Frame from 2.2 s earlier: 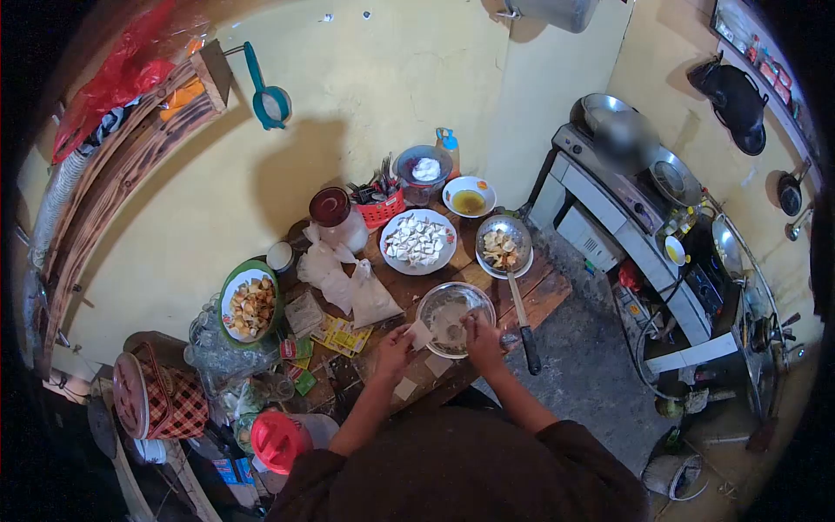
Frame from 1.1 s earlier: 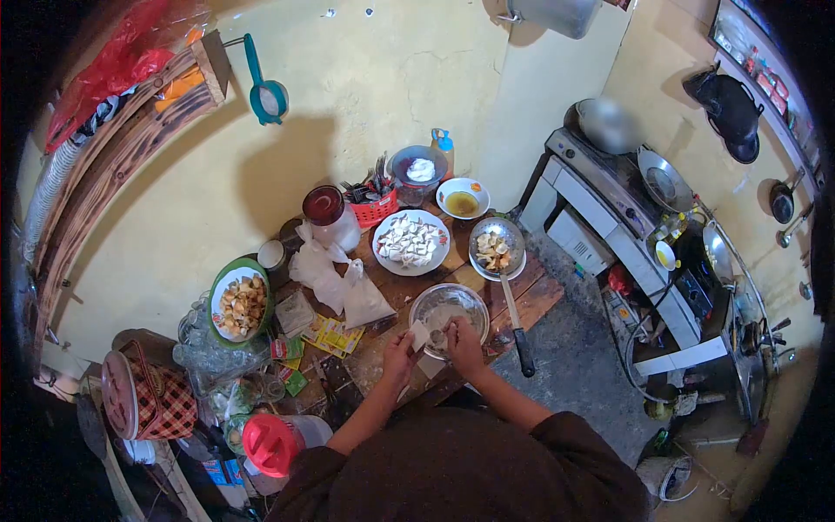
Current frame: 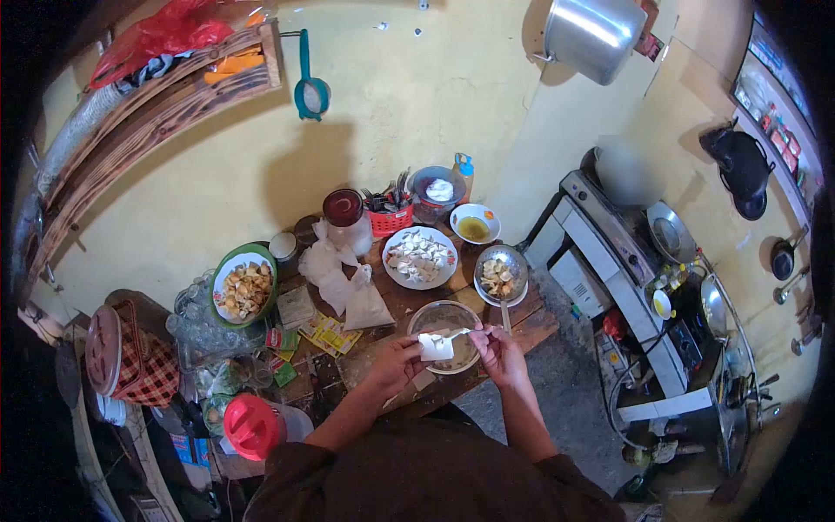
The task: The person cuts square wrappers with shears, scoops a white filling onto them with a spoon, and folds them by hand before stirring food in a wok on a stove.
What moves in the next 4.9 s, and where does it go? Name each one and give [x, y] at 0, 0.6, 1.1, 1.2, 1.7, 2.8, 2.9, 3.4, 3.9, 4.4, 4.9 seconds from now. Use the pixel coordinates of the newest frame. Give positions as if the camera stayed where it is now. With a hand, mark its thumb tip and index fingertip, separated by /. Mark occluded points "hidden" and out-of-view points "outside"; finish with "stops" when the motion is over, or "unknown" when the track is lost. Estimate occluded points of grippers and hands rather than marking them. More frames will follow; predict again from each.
small metal spoon: [455, 335] [470, 329] [467, 328] [468, 329] [456, 347] [461, 353] [461, 350] [464, 330] [460, 347] stops
square dough wrapper: [436, 347] [368, 367] [367, 369] [367, 369] [426, 351] [425, 361] [422, 361] [406, 350] [407, 360] [425, 380] [437, 378]
left hand: [421, 344]/[431, 335] [366, 363]/[364, 353] [363, 369]/[359, 362] [363, 367]/[356, 358] [415, 349]/[412, 337] [410, 360]/[408, 347] [407, 358]/[403, 345] [392, 349]/[389, 335] [395, 350]/[394, 331] [415, 370]/[415, 341] [417, 382]/[421, 375]
right hand: [495, 328]/[491, 329] [495, 343]/[493, 337] [494, 339]/[492, 338] [494, 340]/[492, 338] [479, 344]/[470, 339] [489, 341]/[490, 338] [492, 338]/[493, 335] [468, 339]/[468, 331] [440, 367]/[436, 354] [447, 386]/[441, 379] [456, 388]/[451, 380]

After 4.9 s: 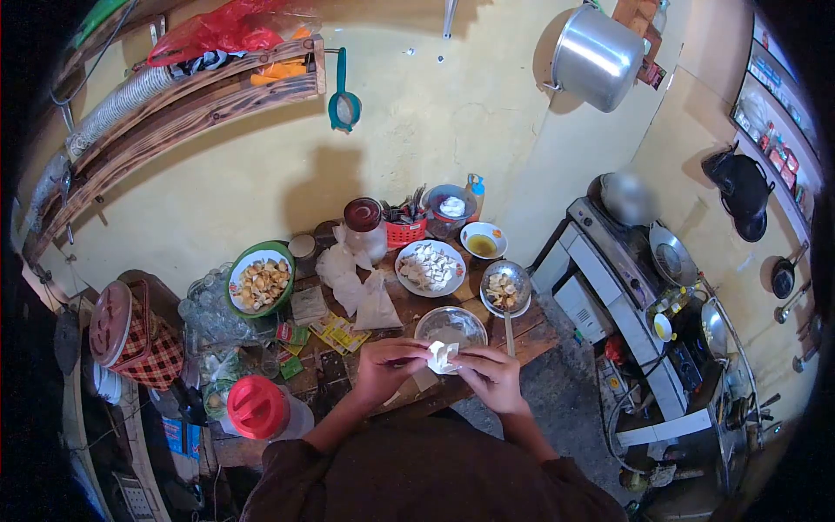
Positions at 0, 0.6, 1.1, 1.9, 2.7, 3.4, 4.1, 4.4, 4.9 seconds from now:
small metal spoon: [465, 337] [465, 337] [465, 337] [465, 337] [455, 317] [478, 299] [439, 333] stops
square dough wrapper: [444, 358] [450, 366] [458, 346] [411, 273] hidden hidden hidden hidden hidden
square dough wrapper: [367, 364] [367, 364] [367, 364] [367, 364] [367, 364] [366, 349] [419, 336] [418, 339] [414, 332]
left hand: [425, 362]/[429, 354] [439, 367]/[434, 357] [454, 347]/[447, 327] [412, 279]/[408, 272] [369, 366]/[369, 362] [370, 357]/[364, 351] [412, 338]/[417, 339] stops
right hand: [460, 368]/[456, 358] [459, 369]/[466, 359] [466, 351]/[473, 341] [447, 350]/[450, 336] [455, 339]/[454, 336] [489, 328]/[489, 326] [444, 351]/[445, 348] [457, 343]/[454, 346] [443, 344]/[443, 347]

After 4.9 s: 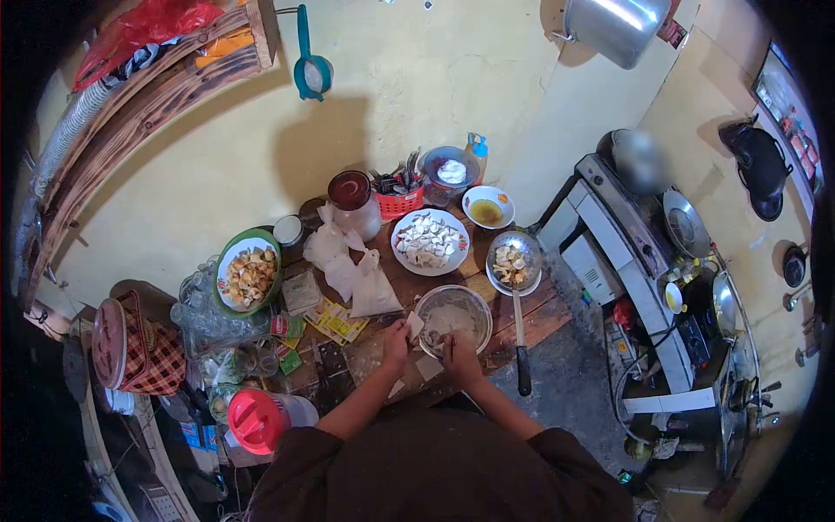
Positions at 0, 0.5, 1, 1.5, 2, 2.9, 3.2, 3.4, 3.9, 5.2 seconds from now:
small metal spoon: [438, 338] [437, 333] [462, 325] [470, 336] [476, 347] [439, 344] hidden hidden hidden hidden
square dough wrapper: [414, 325] [416, 328] [408, 328] [443, 358] [441, 369] [408, 351] [411, 359] [421, 378] [445, 386] [450, 390]
left hand: [408, 324]/[414, 322] [408, 323]/[414, 324] [399, 321]/[404, 319] [428, 344]/[439, 326] [427, 358]/[438, 336] [394, 338]/[390, 315] [397, 342]/[389, 314] [409, 355]/[402, 320] [420, 382]/[422, 356] [441, 376]/[433, 365]
right hand: [447, 338]/[446, 340] [446, 330]/[447, 331] [494, 321]/[492, 320] [510, 329]/[510, 331] [510, 335]/[510, 329] [441, 351]/[444, 340] [440, 361]/[442, 345] [449, 372]/[448, 362] [469, 377]/[469, 370] [460, 378]/[472, 363]

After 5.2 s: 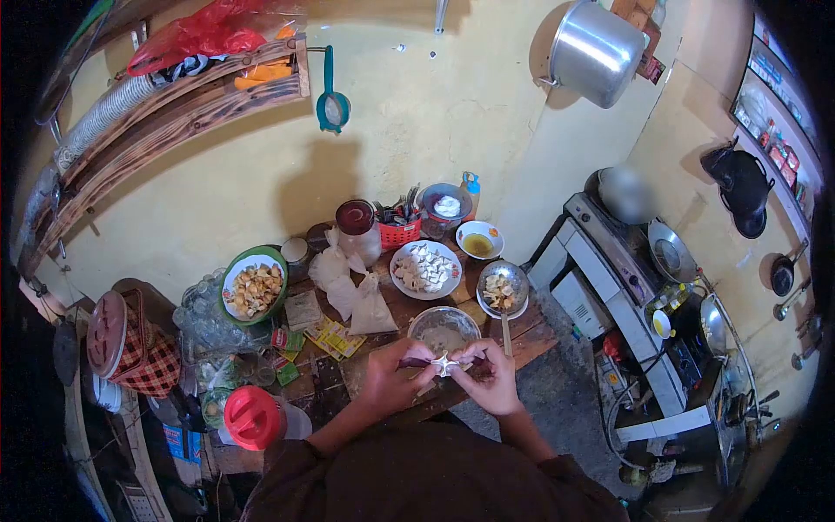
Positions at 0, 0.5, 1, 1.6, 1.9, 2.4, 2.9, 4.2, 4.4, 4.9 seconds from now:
small metal spoon: hidden hidden [435, 349] [433, 356] [430, 352] [454, 328] [444, 348] [438, 358] [438, 355] [449, 352]
square dough wrapper: [444, 365] [446, 343] [403, 265] [403, 250] hidden hidden hidden hidden hidden hidden
square dough wrapper: [385, 401] [385, 401] [385, 401] [385, 401] [385, 401] [385, 397] [387, 399] [400, 354] [408, 344] [406, 345]
left hand: [435, 367]/[428, 357] [443, 344]/[438, 328] [408, 267]/[404, 261] [405, 252]/[402, 246] [394, 321]/[389, 311] [388, 393]/[383, 376] [384, 397]/[384, 384] [398, 358]/[397, 358] [409, 344]/[412, 342] [406, 343]/[410, 341]
right hand: [452, 368]/[463, 354] [451, 349]/[462, 337] [444, 347]/[450, 333] [440, 359]/[434, 351] [437, 356]/[434, 349] [464, 329]/[462, 326] [455, 347]/[454, 347] [446, 359]/[446, 359] [446, 357]/[447, 357] [466, 347]/[458, 350]

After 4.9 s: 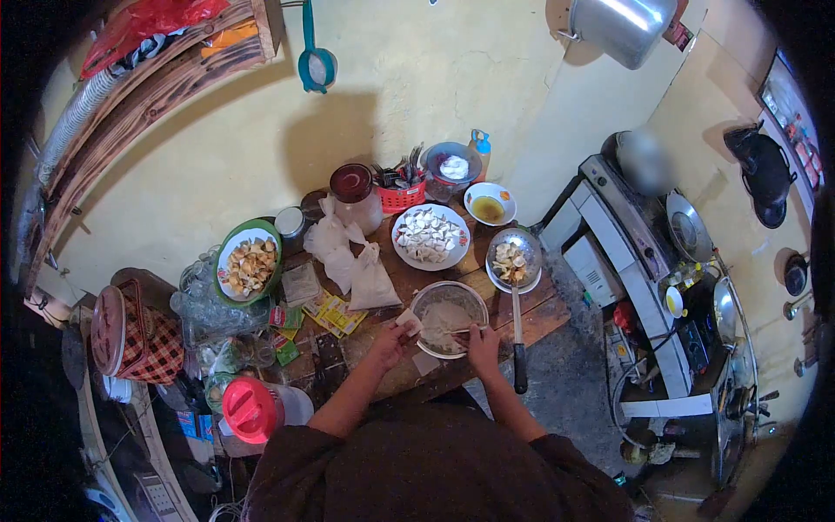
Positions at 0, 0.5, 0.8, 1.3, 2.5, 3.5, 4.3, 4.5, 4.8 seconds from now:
square dough wrapper: [408, 322] [414, 323] [408, 321] [405, 324] [423, 336] [421, 353] [440, 368] [442, 369] [448, 363]
left hand: [408, 322]/[412, 319] [406, 321]/[415, 320] [403, 320]/[412, 319] [401, 319]/[409, 318] [408, 336]/[417, 332] [404, 337]/[413, 334] [421, 372]/[426, 362] [429, 376]/[433, 367] [439, 367]/[439, 356]
right hand: [473, 326]/[464, 329] [456, 336]/[455, 339] [463, 326]/[460, 329] [473, 331]/[468, 331] [488, 335]/[485, 333] [441, 363]/[440, 350] [455, 378]/[458, 368] [454, 380]/[459, 371] [457, 366]/[476, 361]

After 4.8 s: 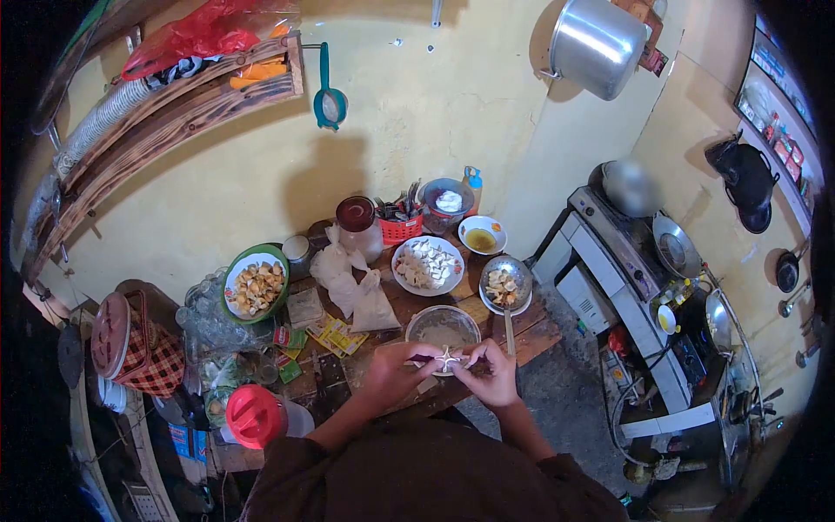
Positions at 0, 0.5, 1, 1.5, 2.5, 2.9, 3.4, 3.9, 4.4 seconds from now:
small metal spoon: hidden hidden [435, 350] [435, 350] [458, 334] [467, 337] [445, 352] [442, 363] [436, 358]
square dough wrapper: [446, 359] [455, 336] [427, 269] [431, 236] hidden hidden hidden hidden hidden
square dough wrapper: hidden hidden hidden hidden [404, 355] [404, 355] [397, 355] [421, 353] [417, 341]
left hand: [438, 366]/[438, 356] [450, 337]/[447, 325] [438, 276]/[435, 270] [434, 241]/[432, 235] [423, 387]/[416, 373] [424, 386]/[421, 373] [388, 354]/[390, 353] [419, 354]/[427, 349] [413, 343]/[418, 337]
right hand: [454, 365]/[471, 360] [462, 342]/[476, 338] [456, 337]/[466, 324] [446, 350]/[447, 339] [465, 342]/[461, 337] [479, 350]/[477, 347] [452, 360]/[450, 357] stops

